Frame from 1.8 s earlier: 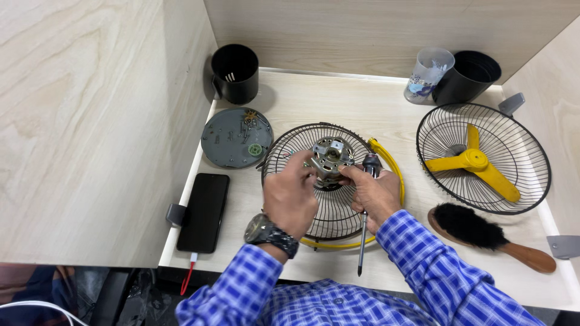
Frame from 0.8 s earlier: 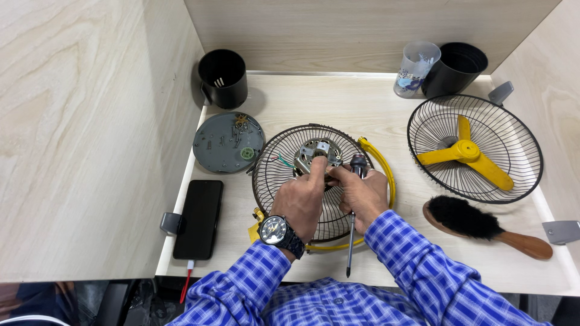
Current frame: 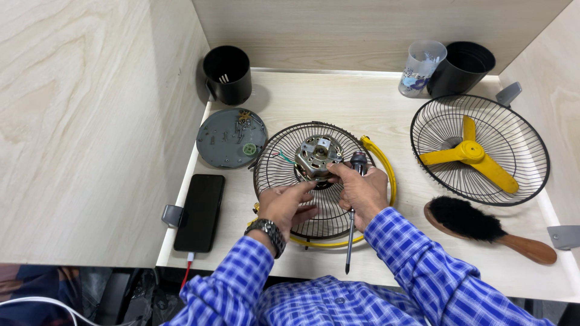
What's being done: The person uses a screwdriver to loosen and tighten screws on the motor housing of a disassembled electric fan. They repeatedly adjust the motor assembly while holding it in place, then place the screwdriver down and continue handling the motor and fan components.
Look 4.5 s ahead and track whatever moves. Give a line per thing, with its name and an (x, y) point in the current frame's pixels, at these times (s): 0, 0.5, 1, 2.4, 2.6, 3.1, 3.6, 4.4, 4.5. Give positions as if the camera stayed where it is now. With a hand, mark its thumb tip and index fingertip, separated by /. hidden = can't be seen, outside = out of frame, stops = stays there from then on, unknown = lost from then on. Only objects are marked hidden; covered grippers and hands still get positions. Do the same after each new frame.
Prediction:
screwdriver with black and red handle: (353, 205) (353, 206) (363, 207) (375, 182) (376, 182) (376, 182) (380, 187) (392, 201) (395, 204)
left hand: (311, 184)/(305, 190) (316, 180)/(316, 184) (315, 176)/(314, 189) (226, 148)/(224, 144) (229, 142)/(226, 137) (235, 143)/(229, 137) (232, 126)/(229, 131) (305, 192)/(297, 189) (307, 190)/(296, 187)
right hand: (330, 166)/(339, 173) (330, 166)/(340, 174) (342, 167)/(351, 172) (379, 158)/(410, 147) (378, 158)/(408, 147) (380, 157)/(407, 148) (385, 162)/(409, 152) (397, 176)/(406, 160) (397, 179)/(402, 164)

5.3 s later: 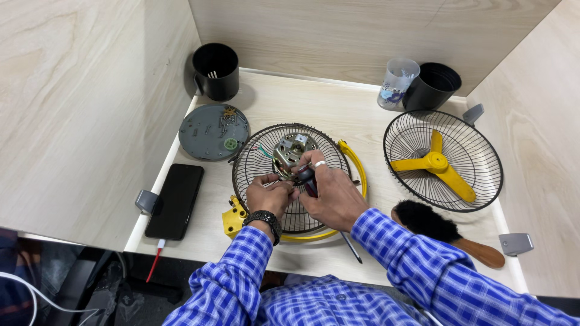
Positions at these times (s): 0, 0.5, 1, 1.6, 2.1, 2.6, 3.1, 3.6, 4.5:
screwdriver with black and red handle: (322, 201) (319, 203) (315, 204) (311, 204) stops
left hand: (289, 184)/(277, 178) (289, 183)/(278, 177) (289, 181)/(287, 179) (285, 177)/(286, 178) (282, 168)/(288, 178) (282, 167)/(284, 175) (283, 174)/(287, 175) (289, 177)/(283, 177) (291, 176)/(281, 174)
right hand: (299, 194)/(305, 164) (298, 194)/(302, 170) stops

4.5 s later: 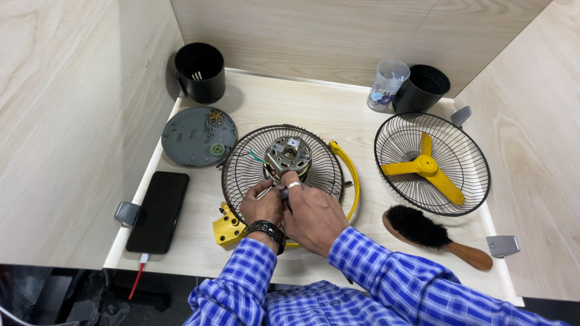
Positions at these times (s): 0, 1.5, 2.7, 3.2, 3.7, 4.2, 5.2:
screwdriver with black and red handle: (302, 216) (336, 210) (340, 145) (321, 142) (316, 141) (308, 138) (295, 132)
right hand: (290, 209)/(290, 182) (321, 193)/(330, 169) (340, 139)/(377, 96) (317, 140)/(351, 97) (312, 138)/(343, 94) (301, 138)/(328, 91) (283, 127)/(302, 95)

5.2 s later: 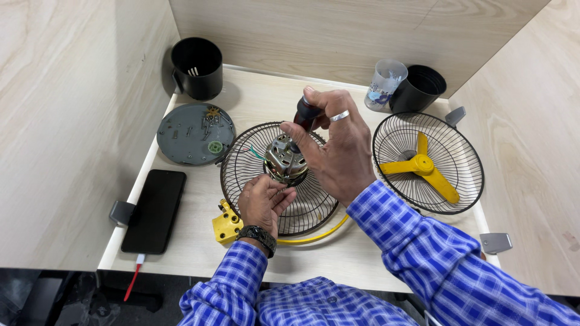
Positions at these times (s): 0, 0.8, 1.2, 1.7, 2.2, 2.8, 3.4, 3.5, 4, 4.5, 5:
left hand: (273, 181)/(271, 176) (268, 177)/(270, 176) (267, 178)/(270, 177) (268, 178)/(270, 178) (267, 178)/(271, 179) (266, 178)/(270, 178) (267, 179)/(270, 177) (267, 179)/(270, 178) (266, 178)/(274, 180) (265, 179)/(279, 181) (262, 177)/(277, 180)
right hand: (287, 125)/(307, 93) (290, 125)/(310, 98) (289, 125)/(313, 98) (288, 126)/(311, 100) (298, 128)/(318, 100) (299, 127)/(318, 97) (297, 129)/(317, 99) (292, 130)/(316, 102) (305, 131)/(323, 96) (299, 131)/(325, 104) (305, 124)/(328, 100)

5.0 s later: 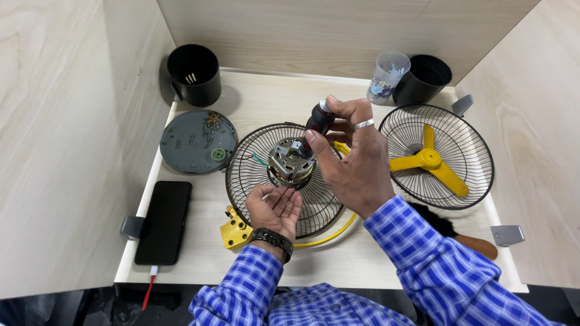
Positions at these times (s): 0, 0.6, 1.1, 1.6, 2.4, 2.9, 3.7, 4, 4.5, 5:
left hand: (268, 185)/(284, 186) (265, 183)/(282, 186) (268, 182)/(284, 187) (267, 176)/(285, 185) (268, 175)/(287, 186) (270, 174)/(288, 185) (269, 172)/(292, 186) (267, 174)/(287, 185) stops
right hand: (310, 134)/(332, 107) (316, 132)/(338, 107) (305, 142)/(318, 113) (303, 122)/(322, 99) (309, 124)/(327, 102) (308, 129)/(333, 105) (302, 132)/(326, 102) (303, 132)/(327, 103) (304, 131)/(325, 101) (300, 135)/(323, 105)

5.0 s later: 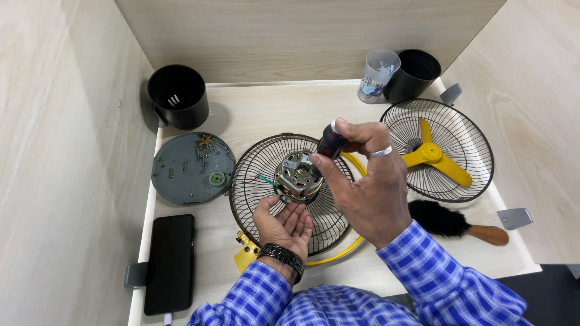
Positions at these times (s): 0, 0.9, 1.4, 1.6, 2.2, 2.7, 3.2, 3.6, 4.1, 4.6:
right hand: (316, 158)/(342, 126) (312, 158)/(336, 121) (313, 154)/(334, 126) (311, 157)/(333, 127) (308, 154)/(335, 129) (317, 154)/(331, 123) (315, 153)/(336, 120) stops

